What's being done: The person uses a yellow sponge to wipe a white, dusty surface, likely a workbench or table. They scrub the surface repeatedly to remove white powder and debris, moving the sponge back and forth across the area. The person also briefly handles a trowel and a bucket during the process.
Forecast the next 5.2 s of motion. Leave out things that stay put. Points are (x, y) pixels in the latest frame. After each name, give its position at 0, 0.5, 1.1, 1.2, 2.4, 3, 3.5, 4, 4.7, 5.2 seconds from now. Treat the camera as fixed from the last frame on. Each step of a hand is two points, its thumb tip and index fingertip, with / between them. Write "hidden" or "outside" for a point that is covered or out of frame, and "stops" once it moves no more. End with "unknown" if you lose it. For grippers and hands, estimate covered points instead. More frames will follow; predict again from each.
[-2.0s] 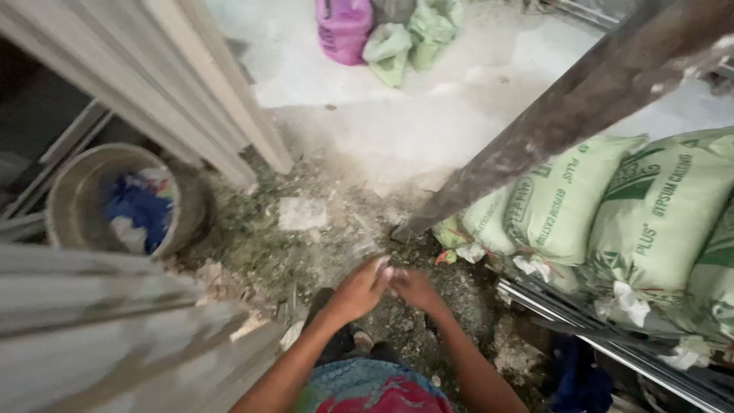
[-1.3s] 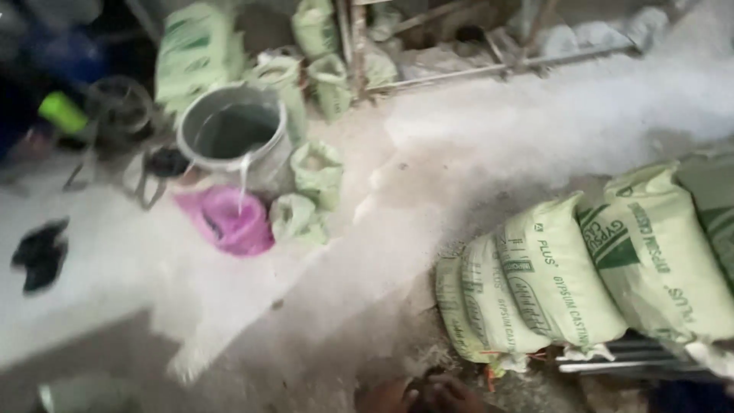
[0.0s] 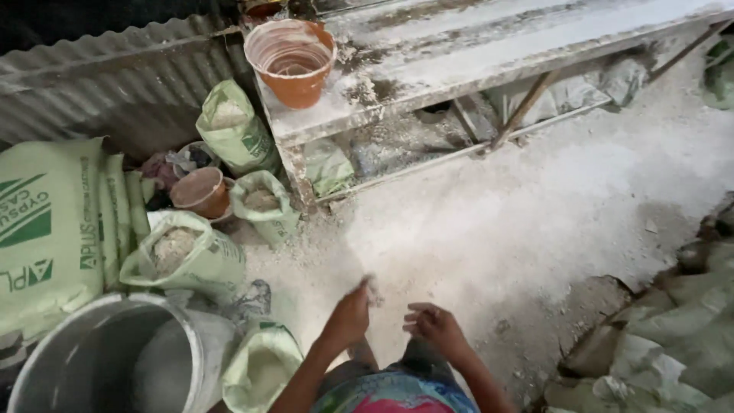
orange plaster-coated bucket: (292, 63) (292, 63) (300, 86) (302, 89) (188, 86) (218, 115) (213, 99) stops
small plaster-coated scraper card: (372, 290) (335, 153) (302, 80) (303, 83) (201, 94) (227, 123) (222, 110) stops
left hand: (364, 304)/(373, 279) (335, 137)/(317, 130) (246, 46)/(236, 67) (247, 39)/(240, 57) (184, 74)/(178, 97) (221, 124)/(216, 132) (223, 110)/(214, 119) (253, 66)/(247, 65) (263, 78)/(255, 72) (261, 61)/(253, 71)
right hand: (419, 318)/(409, 310) (396, 137)/(394, 155) (322, 33)/(343, 45) (319, 38)/(331, 44) (283, 70)/(277, 50) (286, 74)/(281, 55) (281, 66)/(274, 44) (285, 67)/(275, 48) (280, 72)/(279, 49) (285, 54)/(283, 38)

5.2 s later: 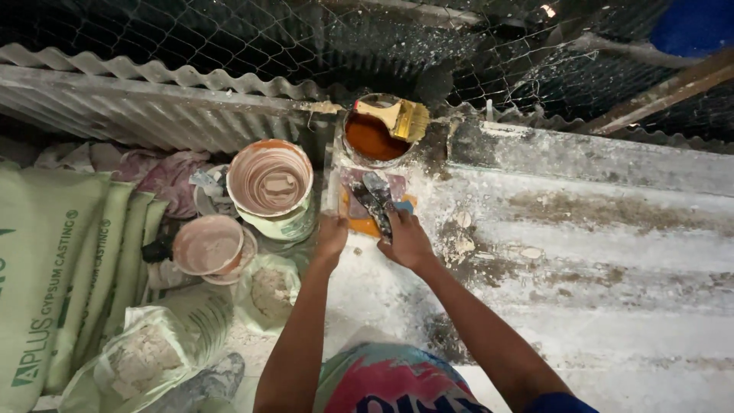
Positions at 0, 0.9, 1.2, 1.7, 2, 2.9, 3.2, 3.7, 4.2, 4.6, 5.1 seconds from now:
flat yellow sponge pad: (373, 216) (335, 295) (352, 292) (347, 298) (360, 305) (407, 309) (436, 310) (431, 323) (428, 305) (413, 343) (373, 333)
putty knife with purple and yellow handle: (382, 198) (375, 205) (378, 210) (389, 211) (426, 283) (417, 315) (447, 315) (452, 322) (460, 320) (491, 271) (378, 196)
left hand: (346, 221)/(331, 215) (304, 277)/(293, 265) (342, 285)/(326, 272) (336, 295)/(323, 284) (362, 314)/(351, 293) (415, 313)/(412, 304) (427, 332)/(428, 316) (447, 331)/(442, 315) (443, 310)/(438, 307) (417, 335)/(398, 318) (368, 326)/(360, 313)
right hand: (381, 242)/(389, 210) (369, 244)/(374, 214) (381, 246)/(386, 232) (395, 233)/(401, 235) (433, 302)/(439, 316) (430, 345)/(431, 336) (462, 338)/(473, 317) (458, 344)/(460, 332) (464, 345)/(468, 329) (503, 300)/(508, 287) (398, 212)/(395, 192)

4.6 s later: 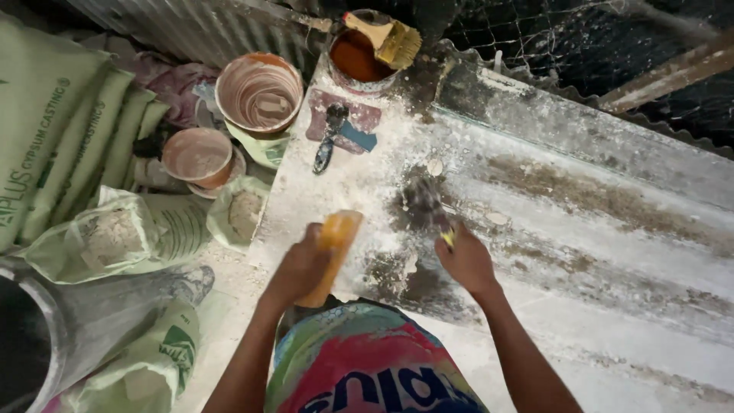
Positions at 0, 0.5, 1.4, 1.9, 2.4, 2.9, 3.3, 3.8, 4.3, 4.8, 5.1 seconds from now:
flat yellow sponge pad: (330, 257) (301, 246) (342, 205) (287, 231) (268, 229) (221, 269) (252, 181) (314, 279) (374, 274) (416, 279) (399, 275)
putty knife with purple and yellow handle: (435, 212) (344, 116) (348, 122) stops
left hand: (336, 250)/(324, 232) (299, 238)/(293, 224) (343, 194)/(330, 175) (288, 235)/(282, 212) (278, 230)/(292, 201) (227, 275)/(224, 262) (247, 189)/(243, 197) (312, 296)/(327, 292) (372, 288)/(373, 290) (419, 296)/(422, 296) (400, 289)/(409, 289)
right hand: (437, 242)/(449, 234) (359, 136)/(362, 116) (441, 255)/(456, 240) (441, 256)/(454, 241) (442, 254)/(449, 237) (443, 258)/(453, 241) (431, 257)/(439, 239) (449, 303)/(462, 293) (463, 307)/(473, 295) (498, 317)/(497, 298) (522, 318)/(523, 302)

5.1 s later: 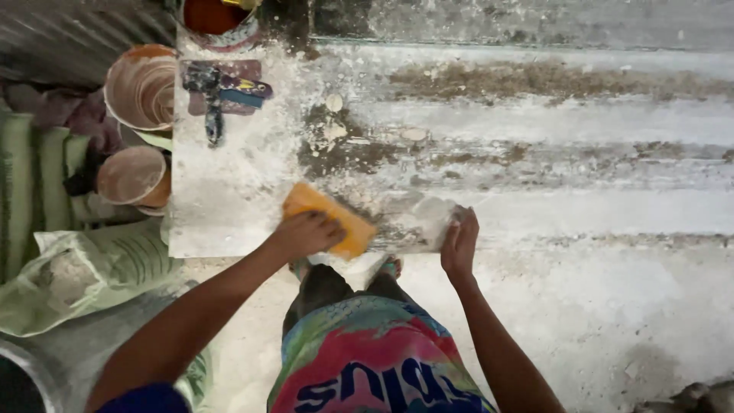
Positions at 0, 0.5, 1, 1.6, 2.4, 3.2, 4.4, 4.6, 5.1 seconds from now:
flat yellow sponge pad: (329, 219) (305, 187) (313, 152) (309, 125) (294, 72) (316, 87) (322, 264) (329, 305) (335, 322)
left hand: (334, 233)/(344, 230) (302, 193)/(295, 172) (310, 141)/(295, 117) (307, 116)/(290, 90) (304, 66)/(289, 37) (325, 80)/(310, 51) (315, 265)/(290, 253) (319, 307)/(299, 296) (319, 326)/(301, 317)
right hand: (454, 221)/(456, 205) (459, 204)/(461, 185) (452, 182)/(459, 166) (451, 179)/(458, 164) (450, 178)/(458, 162) (451, 181)/(462, 164) (376, 196)/(375, 194) (366, 211)/(358, 211) (353, 241)/(352, 238)

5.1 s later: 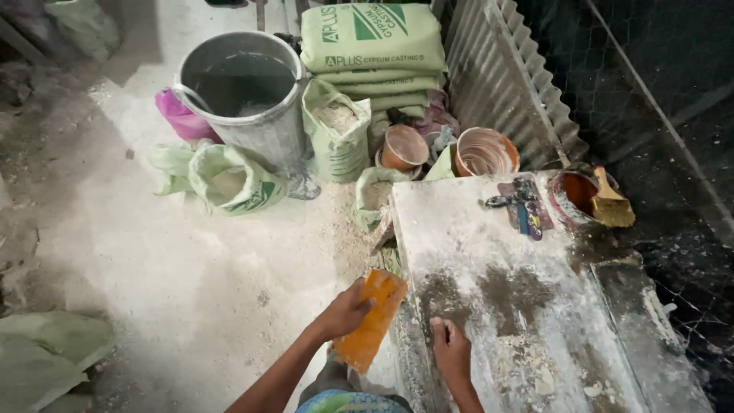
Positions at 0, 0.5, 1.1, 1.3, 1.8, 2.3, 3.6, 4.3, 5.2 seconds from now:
flat yellow sponge pad: (369, 319) (371, 318) (425, 313) (466, 373) (483, 308) (484, 284) (529, 329) (532, 315) (551, 358)
left hand: (368, 304)/(368, 287) (372, 302)/(369, 281) (428, 302)/(436, 284) (476, 360)/(476, 335) (495, 306)/(498, 287) (499, 280)/(503, 265) (553, 333)/(549, 308) (556, 327)/(549, 304) (572, 359)/(581, 342)
right hand: (437, 325)/(434, 324) (441, 325)/(439, 313) outside outside outside outside outside outside outside

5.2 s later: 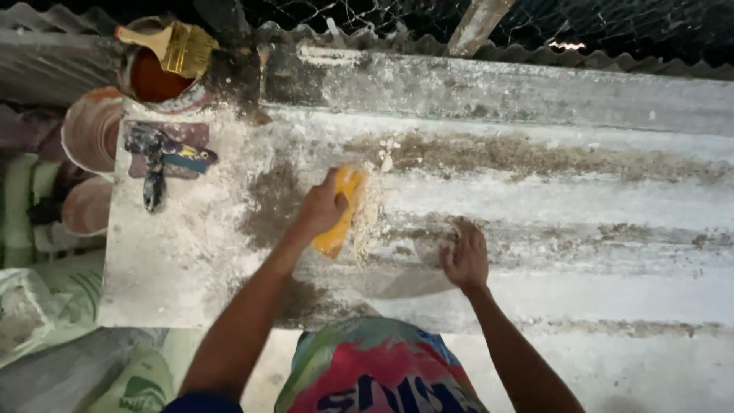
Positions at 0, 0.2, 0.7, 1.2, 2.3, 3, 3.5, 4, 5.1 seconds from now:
flat yellow sponge pad: (339, 210) (301, 207) (298, 203) (331, 205) (338, 177) (343, 201) (396, 221) (320, 153) (272, 150)
left hand: (343, 193)/(333, 164) (315, 195)/(303, 166) (312, 190)/(303, 166) (331, 189)/(320, 162) (350, 171)/(352, 143) (350, 189)/(332, 171) (400, 198)/(390, 179) (322, 138)/(308, 123) (280, 134)/(264, 127)

